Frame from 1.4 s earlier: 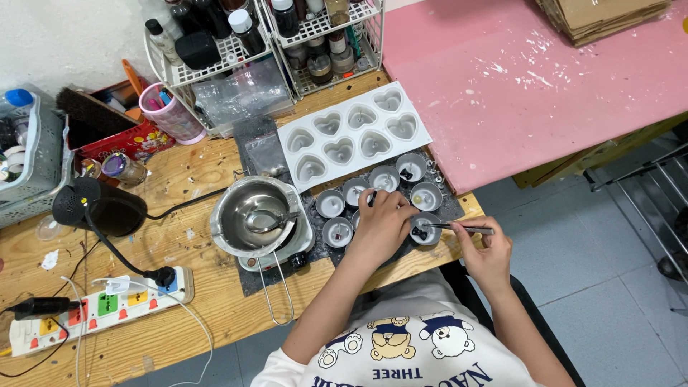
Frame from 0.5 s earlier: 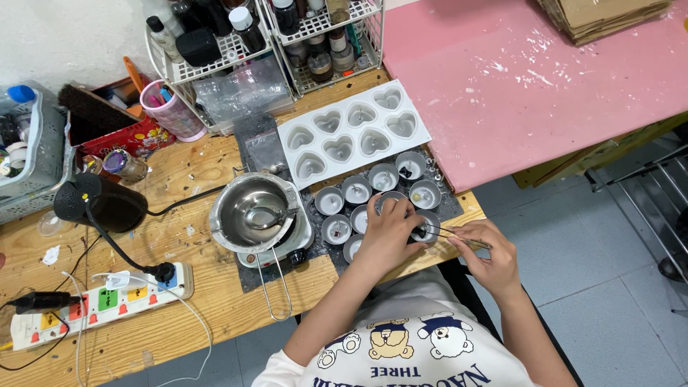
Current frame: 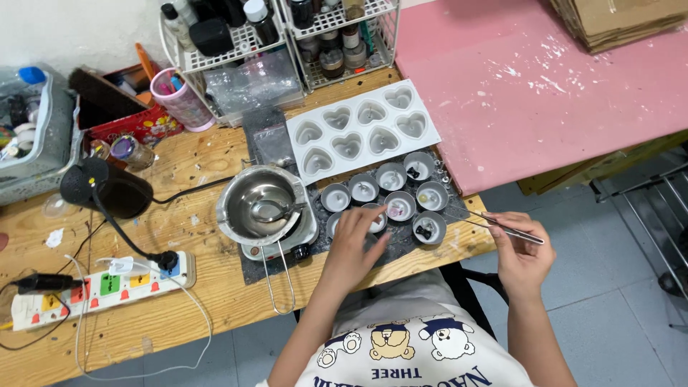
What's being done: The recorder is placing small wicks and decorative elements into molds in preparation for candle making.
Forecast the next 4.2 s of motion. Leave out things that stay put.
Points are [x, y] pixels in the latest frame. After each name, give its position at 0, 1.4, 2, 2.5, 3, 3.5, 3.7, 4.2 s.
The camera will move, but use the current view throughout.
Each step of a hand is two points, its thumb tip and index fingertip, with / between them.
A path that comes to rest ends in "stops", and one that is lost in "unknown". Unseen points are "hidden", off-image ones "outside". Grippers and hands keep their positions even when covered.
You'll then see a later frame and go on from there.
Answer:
metal tweezers: [501, 226] [398, 219] [400, 218] [394, 213] [396, 218] [396, 215] [404, 219] [397, 216]
left hand: [388, 239]/[385, 208] [378, 240]/[370, 219] [376, 238]/[368, 218] [369, 229]/[369, 216] [369, 230]/[371, 215] [369, 227]/[372, 220] stops
right hand: [491, 227]/[502, 222] [394, 223]/[398, 216] [395, 220]/[400, 215] [391, 216]/[397, 209] [393, 220]/[397, 213] [393, 218]/[398, 212] [399, 220]/[404, 214] [394, 218]/[399, 212]

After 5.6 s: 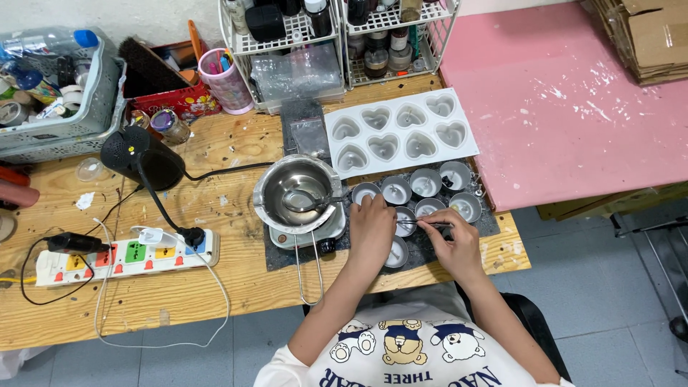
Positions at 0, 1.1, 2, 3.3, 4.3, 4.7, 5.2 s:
metal tweezers: [424, 223] [430, 246] [413, 240] [420, 242] [408, 201] [393, 210] [394, 215]
left hand: [391, 223]/[389, 223] [382, 244]/[385, 232] [390, 257]/[388, 243] [385, 247]/[381, 247] [380, 256]/[359, 224] [375, 252]/[359, 224] [378, 249]/[357, 221]
right hand: [422, 225]/[426, 220] [428, 251]/[434, 243] [410, 240]/[416, 234] [420, 243]/[426, 236] [396, 201]/[404, 196] [388, 209]/[398, 205] [393, 212]/[399, 209]

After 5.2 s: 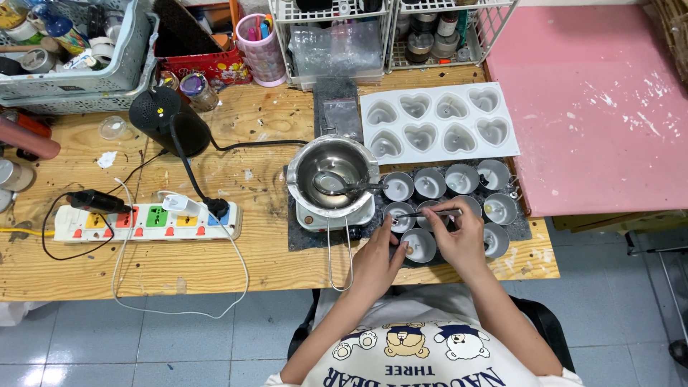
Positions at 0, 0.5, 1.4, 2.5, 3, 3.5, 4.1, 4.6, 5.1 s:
metal tweezers: [428, 214] [421, 234] [500, 217] [574, 227] [582, 224] [581, 207] [564, 209] [553, 207] [511, 195]
left hand: [406, 247]/[387, 216] [405, 246]/[387, 215] [402, 246]/[393, 216] [440, 231]/[439, 231] [430, 225]/[427, 224] [435, 217]/[433, 213] [462, 183]/[453, 180] [459, 182]/[451, 181] [450, 187]/[446, 186]
right hand: [428, 212]/[435, 209] [418, 234]/[424, 229] [486, 219]/[503, 216] [574, 233]/[589, 232] [583, 230]/[598, 229] [591, 215]/[590, 211] [579, 212]/[574, 208] [550, 212]/[553, 203] [508, 199]/[512, 190]

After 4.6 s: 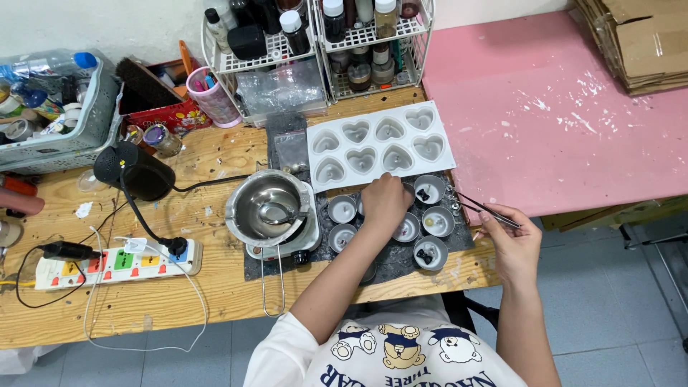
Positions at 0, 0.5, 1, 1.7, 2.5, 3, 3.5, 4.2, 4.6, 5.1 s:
metal tweezers: [488, 211] [436, 204] [426, 203] [426, 209] [442, 207] [468, 202] [500, 222] [466, 234] [490, 233] [483, 184]
left hand: [402, 194]/[395, 194] [394, 200]/[390, 199] [394, 200]/[393, 192] [393, 200]/[395, 193] [396, 202]/[398, 198] [395, 206]/[398, 205] [399, 219]/[400, 212] [400, 236]/[400, 229] [399, 232]/[401, 223] [361, 284]/[352, 268]
right hand: [485, 216]/[488, 206] [434, 208]/[436, 199] [428, 206]/[431, 199] [421, 212]/[424, 205] [435, 210]/[435, 204] [469, 205]/[471, 197] [498, 222]/[504, 215] [470, 237]/[476, 231] [477, 238]/[483, 230] [487, 196]/[492, 192]

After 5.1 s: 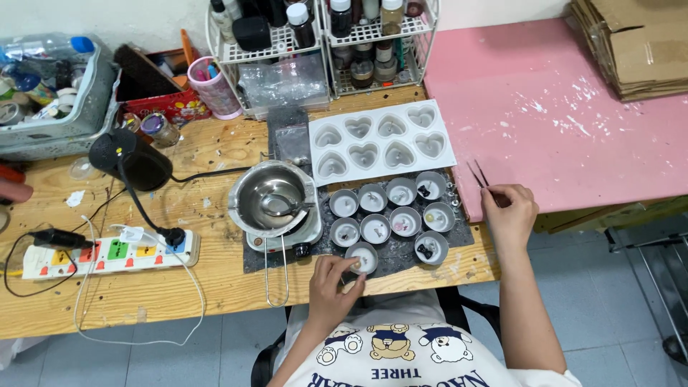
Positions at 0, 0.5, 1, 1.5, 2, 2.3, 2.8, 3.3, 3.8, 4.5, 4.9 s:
left hand: [363, 276]/[355, 260] [370, 272]/[347, 246] [379, 272]/[349, 247] [374, 275]/[349, 250] [371, 279]/[349, 249] [371, 281]/[351, 253] [372, 282]/[351, 252] [371, 284]/[350, 261] [370, 284]/[338, 254] [375, 282]/[348, 251] [412, 275]/[400, 252]
right hand: [487, 192]/[492, 189] [416, 264]/[448, 235] [420, 262]/[447, 233] [431, 253]/[458, 230] [381, 251]/[362, 216] [379, 250]/[365, 222] [382, 250]/[365, 224] [387, 249]/[365, 226] [386, 250]/[365, 224] [390, 249]/[375, 216] [408, 242]/[400, 205]

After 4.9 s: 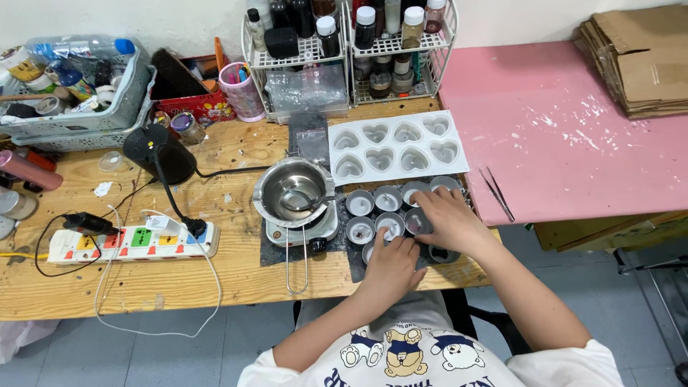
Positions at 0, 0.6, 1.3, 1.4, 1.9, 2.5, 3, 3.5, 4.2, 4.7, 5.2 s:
left hand: [424, 272]/[412, 249] [428, 273]/[409, 257] [430, 278]/[423, 240] [431, 279]/[422, 243] [431, 280]/[417, 245] [448, 265]/[430, 226] [449, 266]/[433, 230] [433, 206]/[419, 178] [423, 208]/[411, 188] [373, 206]/[369, 195] [365, 209]/[360, 198]
right hand: [421, 240]/[415, 203] [416, 230]/[432, 200] [431, 264]/[458, 236] [435, 259]/[462, 235] [429, 266]/[460, 236] [439, 226]/[460, 197] [450, 222]/[470, 197] [432, 200]/[447, 169] [434, 205]/[440, 179] [387, 208]/[392, 178] [384, 214]/[390, 188]

